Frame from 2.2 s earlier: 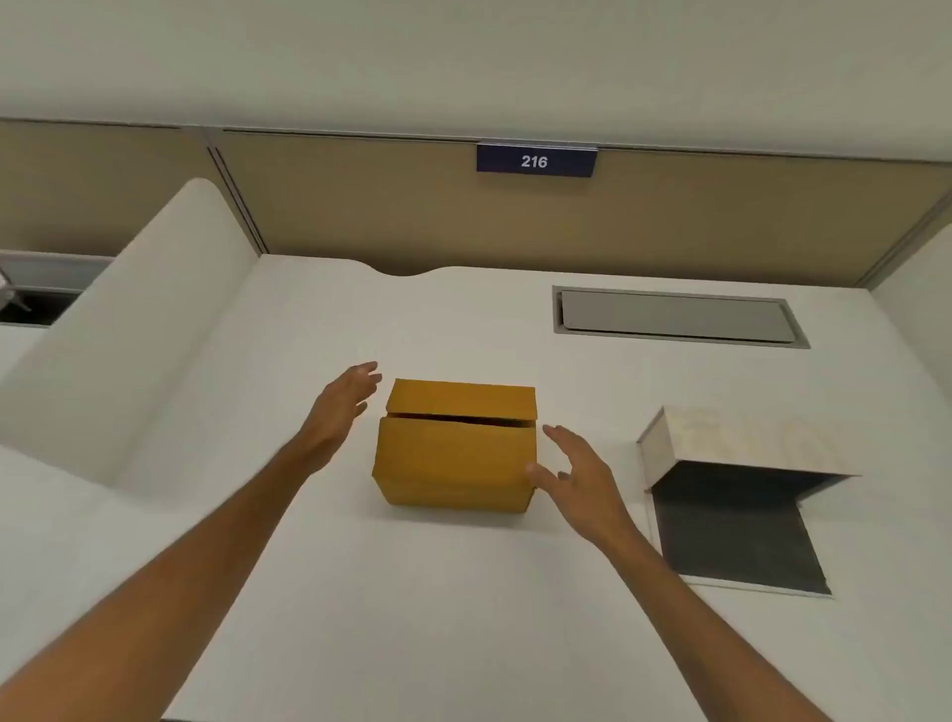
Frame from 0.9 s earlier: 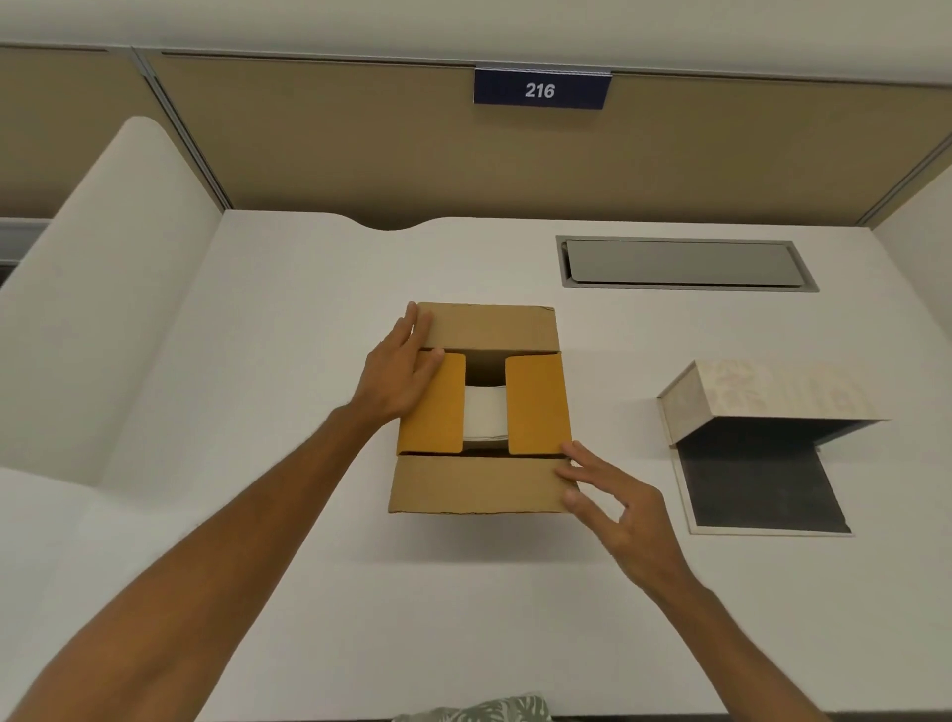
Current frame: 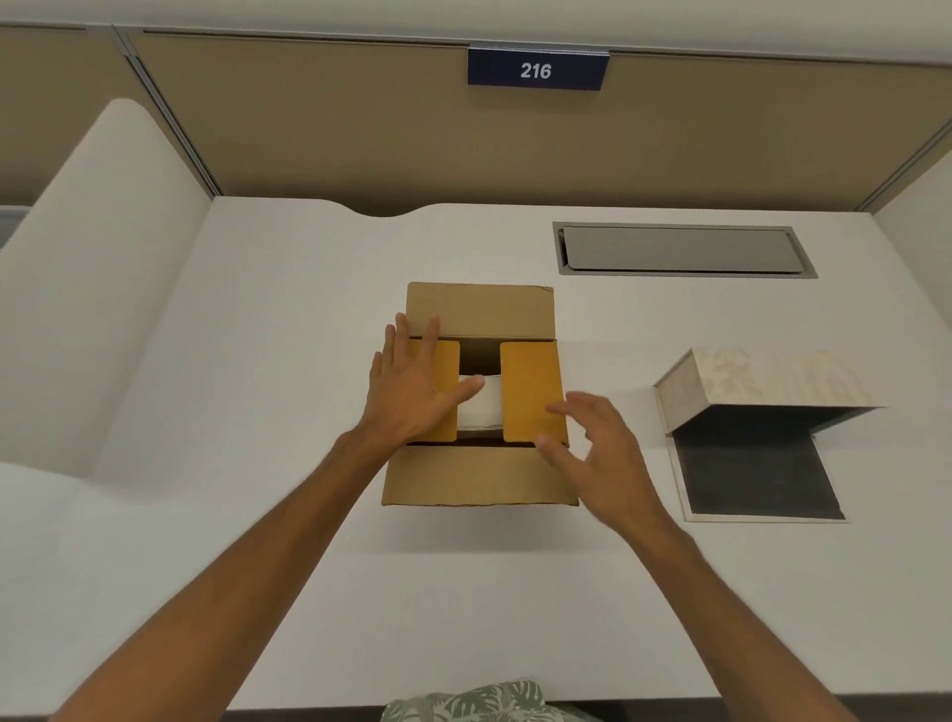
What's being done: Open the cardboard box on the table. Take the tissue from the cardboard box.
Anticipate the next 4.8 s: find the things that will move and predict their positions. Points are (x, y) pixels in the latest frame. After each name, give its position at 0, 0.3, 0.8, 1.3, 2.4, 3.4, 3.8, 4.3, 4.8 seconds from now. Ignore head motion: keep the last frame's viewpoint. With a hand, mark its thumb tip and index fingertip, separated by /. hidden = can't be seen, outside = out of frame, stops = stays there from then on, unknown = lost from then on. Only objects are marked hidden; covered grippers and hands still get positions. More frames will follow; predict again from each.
stack of white tissues: (480, 403) (480, 403) (480, 403) (480, 403) (473, 400) (473, 410) (474, 412) (471, 409) (474, 384)
left hand: (480, 377)/(431, 313) (474, 415)/(435, 333) (361, 391)/(364, 301) (424, 405)/(391, 356) (453, 446)/(394, 361) (453, 444)/(393, 361) (453, 443)/(393, 361) (458, 447)/(394, 360) (462, 451)/(390, 360)
right hand: (536, 435)/(547, 400) (481, 424)/(507, 364) (569, 399)/(571, 328) (562, 421)/(570, 390) (466, 407)/(470, 378) (462, 420)/(469, 388) (462, 424)/(465, 382) (459, 427)/(460, 378) (472, 399)/(462, 350)

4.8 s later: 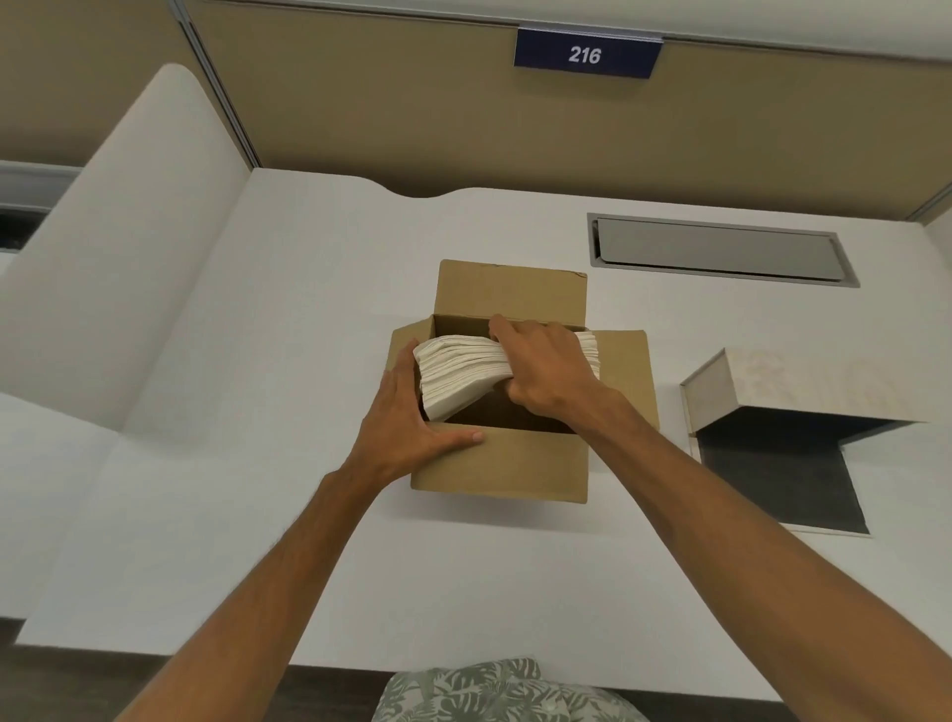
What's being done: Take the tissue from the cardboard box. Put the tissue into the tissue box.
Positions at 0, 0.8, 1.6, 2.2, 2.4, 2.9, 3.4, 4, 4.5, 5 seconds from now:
stack of white tissues: (503, 366) (586, 353) (832, 495) (832, 572) (822, 572) (821, 574) (813, 571) (821, 573) (831, 576) (860, 524)
left hand: (487, 431)/(421, 337) (525, 381)/(505, 327) (778, 519)/(745, 460) (772, 600)/(749, 539) (760, 605)/(739, 541) (869, 616)/(848, 534) (857, 600)/(838, 538) (855, 596)/(840, 538) (745, 595)/(736, 539) (794, 508)/(748, 485)
right hand: (498, 382)/(492, 332) (567, 382)/(580, 321) (871, 531)/(877, 468) (880, 618)/(877, 551) (875, 622)/(872, 553) (866, 611)/(868, 540) (847, 633)/(884, 559) (879, 616)/(897, 535) (888, 610)/(891, 558) (920, 529)/(905, 503)

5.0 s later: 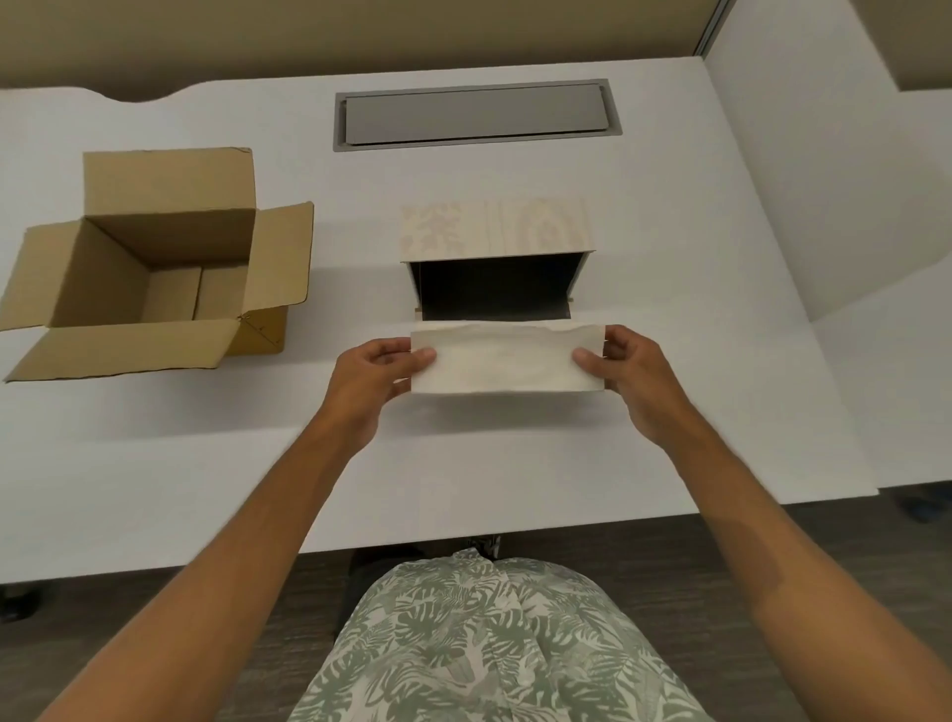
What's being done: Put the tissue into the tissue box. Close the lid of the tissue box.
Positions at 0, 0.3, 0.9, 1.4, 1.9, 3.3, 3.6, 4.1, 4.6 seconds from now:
stack of white tissues: (507, 359) (503, 329) (499, 323) (498, 319) (499, 319) hidden hidden hidden hidden
cream patterned tissue box with hinged lid: (494, 272) (494, 272) (494, 272) (494, 272) (494, 272) (499, 314) (499, 325) (501, 325) (500, 309)
left hand: (431, 352)/(418, 341) (438, 323)/(425, 325) (436, 312)/(422, 318) (443, 309)/(412, 289) (525, 386)/(513, 326) (443, 351)/(422, 289) (445, 373)/(430, 321) (468, 373)/(414, 302) (468, 356)/(464, 306)
right hand: (575, 355)/(580, 336) (562, 314)/(569, 310) (553, 305)/(561, 309) (555, 308)/(576, 323) (610, 236)/(605, 232) (561, 349)/(556, 290) (563, 372)/(559, 310) (542, 363)/(589, 285) (546, 346)/(542, 305)

